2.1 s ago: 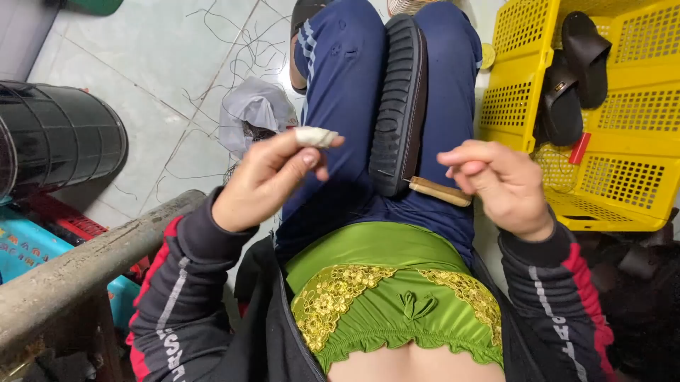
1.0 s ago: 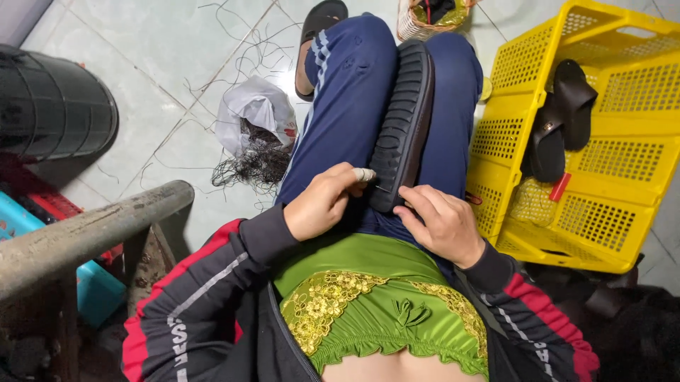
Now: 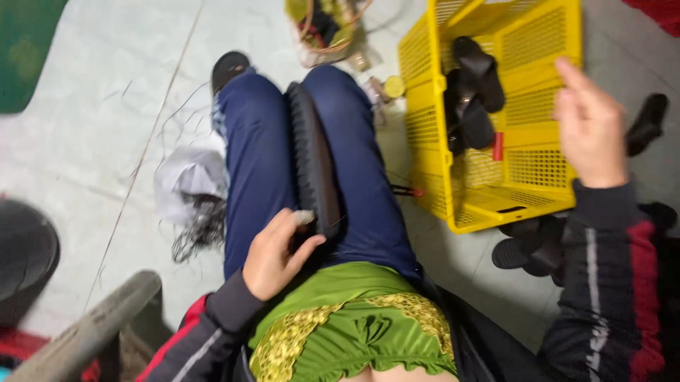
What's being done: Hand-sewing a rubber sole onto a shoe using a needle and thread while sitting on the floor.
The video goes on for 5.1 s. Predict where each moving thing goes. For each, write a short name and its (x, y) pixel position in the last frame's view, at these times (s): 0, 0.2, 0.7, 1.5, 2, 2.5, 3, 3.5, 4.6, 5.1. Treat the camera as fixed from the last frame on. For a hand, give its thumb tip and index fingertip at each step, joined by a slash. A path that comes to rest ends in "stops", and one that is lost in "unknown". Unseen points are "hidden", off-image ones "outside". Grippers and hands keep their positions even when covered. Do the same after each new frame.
brown sandal with black ribbed sole: (314, 161) (321, 162) (315, 155) (319, 155) (315, 158) (308, 154) (308, 154) (306, 151) (328, 176) (331, 188)
wooden-handled sewing awl: hidden hidden (369, 227) (364, 230) (362, 232) (372, 236) (383, 240) (385, 245) hidden (396, 252)
thin dark sewing thread: hidden hidden hidden hidden hidden (280, 231) (269, 254) (270, 250) hidden (358, 255)
left hand: (319, 239)/(312, 218) (311, 233)/(308, 226) (341, 245)/(315, 187) (337, 248)/(318, 195) (319, 242)/(326, 235) (339, 234)/(327, 211) (343, 252)/(337, 250) (343, 250)/(340, 253) (359, 249)/(350, 200) (328, 256)/(312, 240)
right hand: (565, 96)/(561, 64) (509, 156)/(497, 120) (364, 231)/(337, 218) (348, 236)/(340, 221) (353, 234)/(350, 218) (408, 221)/(416, 226) (366, 247)/(359, 246) (365, 251)/(361, 252) unknown

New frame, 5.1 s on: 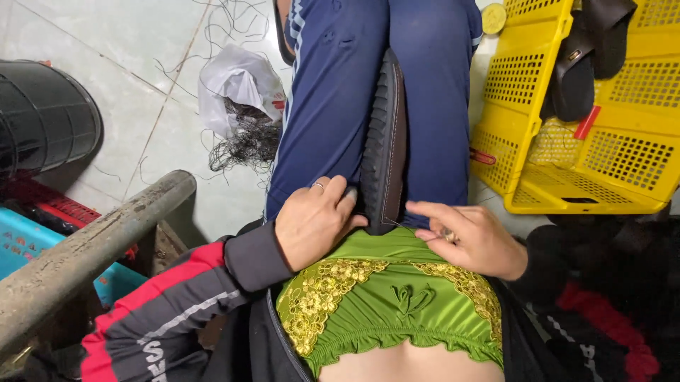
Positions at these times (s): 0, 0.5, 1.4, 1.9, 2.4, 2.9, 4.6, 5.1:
brown sandal with black ribbed sole: (385, 143) (386, 136) (384, 140) (383, 130) (382, 132) (375, 134) (382, 132) (380, 139)
wooden-handled sewing awl: (444, 235) (445, 233) (447, 230) (439, 223) (430, 216) (413, 214) hidden (431, 237)
thin dark sewing thread: (394, 223) (402, 219) (326, 217) (300, 170) (300, 170) (280, 209) (388, 227) (391, 226)
left hand: (364, 218)/(350, 197) (364, 173)/(393, 199) (324, 85)/(356, 117) (385, 235)/(375, 150) (379, 231)/(377, 156) (381, 232)/(355, 215) (380, 231)/(380, 221) (366, 206)/(373, 221)
right hand: (423, 236)/(407, 203) (439, 238)/(416, 236) (426, 231)/(406, 214) (422, 218)/(399, 193) (429, 222)/(396, 196) (401, 220)/(401, 206) (592, 181)/(586, 176) (421, 243)/(402, 217)

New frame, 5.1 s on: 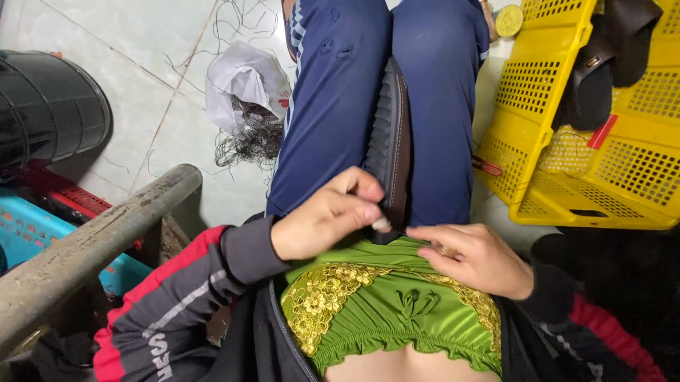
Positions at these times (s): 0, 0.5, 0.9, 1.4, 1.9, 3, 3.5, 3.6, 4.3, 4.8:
brown sandal with black ribbed sole: (390, 146) (387, 148) (388, 137) (387, 137) (390, 142) (395, 137) (393, 128) (394, 129) (389, 138) (389, 147)
wooden-handled sewing awl: (438, 247) hidden hidden hidden (417, 220) (420, 215) (460, 229) (446, 224) (433, 226) (424, 227)
thin dark sewing thread: (398, 236) (355, 193) (319, 158) hidden hidden (288, 207) (304, 200) (303, 199) (404, 217) (395, 192)
left hand: (374, 214)/(380, 230) (347, 102)/(355, 139) (371, 211)/(371, 151) (384, 238)/(381, 151) (320, 186)/(319, 189) (371, 212)/(376, 196) (394, 223)/(413, 199) (395, 226)/(403, 218) (379, 222)/(358, 213) (366, 90)/(391, 119)
right hand: (428, 252)/(409, 225) (417, 230)/(403, 198) (425, 219)/(401, 198) (410, 220)/(393, 202) (411, 227)/(405, 206) (411, 219)/(403, 197) (466, 234)/(433, 212) (441, 239)/(424, 218) (462, 218)/(454, 196) (415, 224)/(403, 214)

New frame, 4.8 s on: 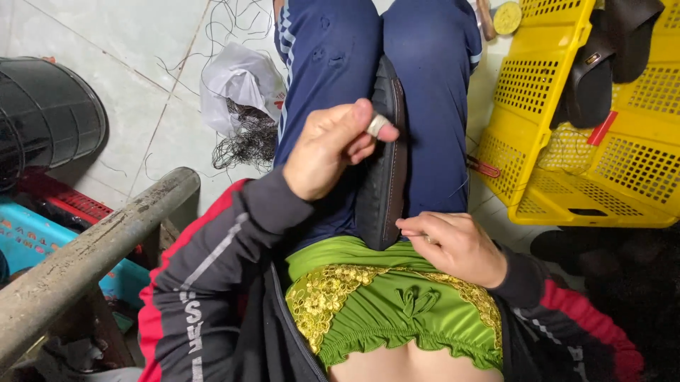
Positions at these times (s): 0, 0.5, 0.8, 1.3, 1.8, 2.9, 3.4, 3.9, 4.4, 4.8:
brown sandal with black ribbed sole: (385, 154) (387, 147) (388, 146) (388, 145) (386, 140) (386, 144) (387, 148) (388, 151) (385, 147) (383, 145)
wooden-handled sewing awl: (421, 235) hidden hidden hidden (440, 222) hidden (444, 242) (432, 233) (421, 225) (413, 219)
thin dark sewing thread: (391, 202) (384, 205) (381, 207) (376, 209) (305, 205) (407, 216) (406, 223) (361, 222) (317, 222) (281, 221)
left hand: (360, 100)/(386, 127) (380, 234)/(381, 158) (387, 236)/(382, 159) (368, 219)/(370, 191) (386, 235)/(397, 223) (383, 232)/(381, 197) (376, 175)/(394, 197) (317, 146)/(325, 87) (382, 232)/(382, 148) (377, 244)/(369, 239)
right hand: (412, 231)/(400, 221) (427, 225)/(401, 203) (402, 218)/(393, 203) (409, 219)/(399, 202) (428, 228)/(423, 212) (480, 216)/(456, 201) (420, 244)/(408, 234) (431, 224)/(404, 201) (414, 218)/(393, 200) (405, 222)/(405, 209)

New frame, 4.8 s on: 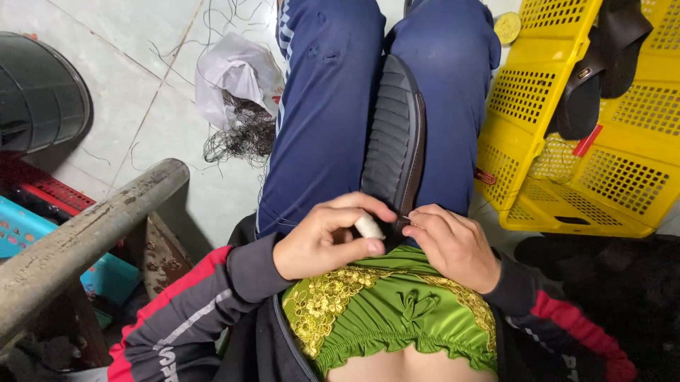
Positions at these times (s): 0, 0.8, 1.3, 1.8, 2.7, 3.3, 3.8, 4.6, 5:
wooden-handled sewing awl: (416, 222) (433, 228) (438, 219) (423, 243) (421, 229) (442, 253) (442, 242) (441, 225) (415, 219)
thin dark sewing thread: (287, 221) (309, 207) (309, 209) (305, 206) (298, 214) (399, 235) hidden hidden (302, 180)
left hand: (383, 247)/(375, 241) (402, 233)/(401, 232) (406, 242)/(396, 240) (405, 239)/(391, 242) (396, 235)/(385, 233) (377, 216)/(390, 227) (353, 94)/(367, 123) (386, 236)/(393, 156) (388, 238)/(388, 158)
right hand: (408, 225)/(409, 212) (432, 235)/(417, 221) (434, 225)/(427, 215) (437, 234)/(423, 233) (428, 234)/(424, 223) (425, 252)/(411, 232) (423, 243)/(413, 218) (440, 231)/(410, 204) (411, 227)/(408, 202)

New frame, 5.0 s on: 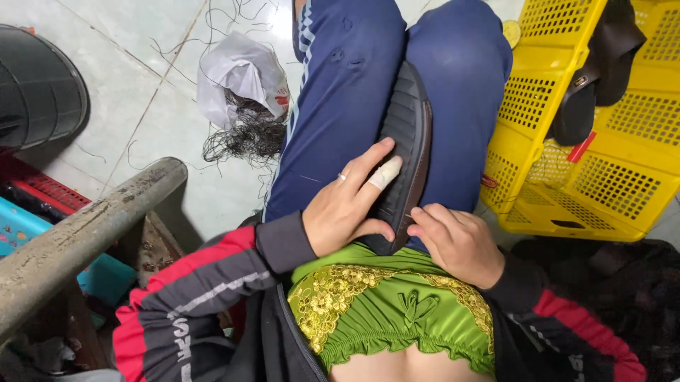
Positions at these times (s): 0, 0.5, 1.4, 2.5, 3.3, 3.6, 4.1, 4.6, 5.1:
brown sandal with black ribbed sole: (403, 156) (400, 154) (411, 155) (411, 156) (407, 150) (405, 156) (409, 151) (406, 157) (430, 141)
wooden-handled sewing awl: (419, 221) hidden hidden hidden (421, 213) (433, 215) (454, 218) (462, 232) (470, 248)
thin dark sewing thread: (309, 179) (353, 197) (412, 222) hidden hidden hidden (319, 201) (438, 196) (429, 219)
left hand: (394, 239)/(396, 159) (383, 228)/(382, 198) (398, 229)/(390, 183) (391, 211)/(402, 145) (392, 234)/(398, 229) (386, 224)/(387, 196) (409, 226)/(415, 214) (401, 229)/(382, 180) (430, 161)/(451, 189)
right hand: (414, 228)/(412, 203) (418, 223)/(406, 207) (627, 207)/(621, 193) (443, 220)/(415, 198) (418, 219)/(416, 195) (426, 217)/(414, 203) (443, 222)/(438, 209) (550, 204)/(546, 192) (446, 246)/(434, 235)

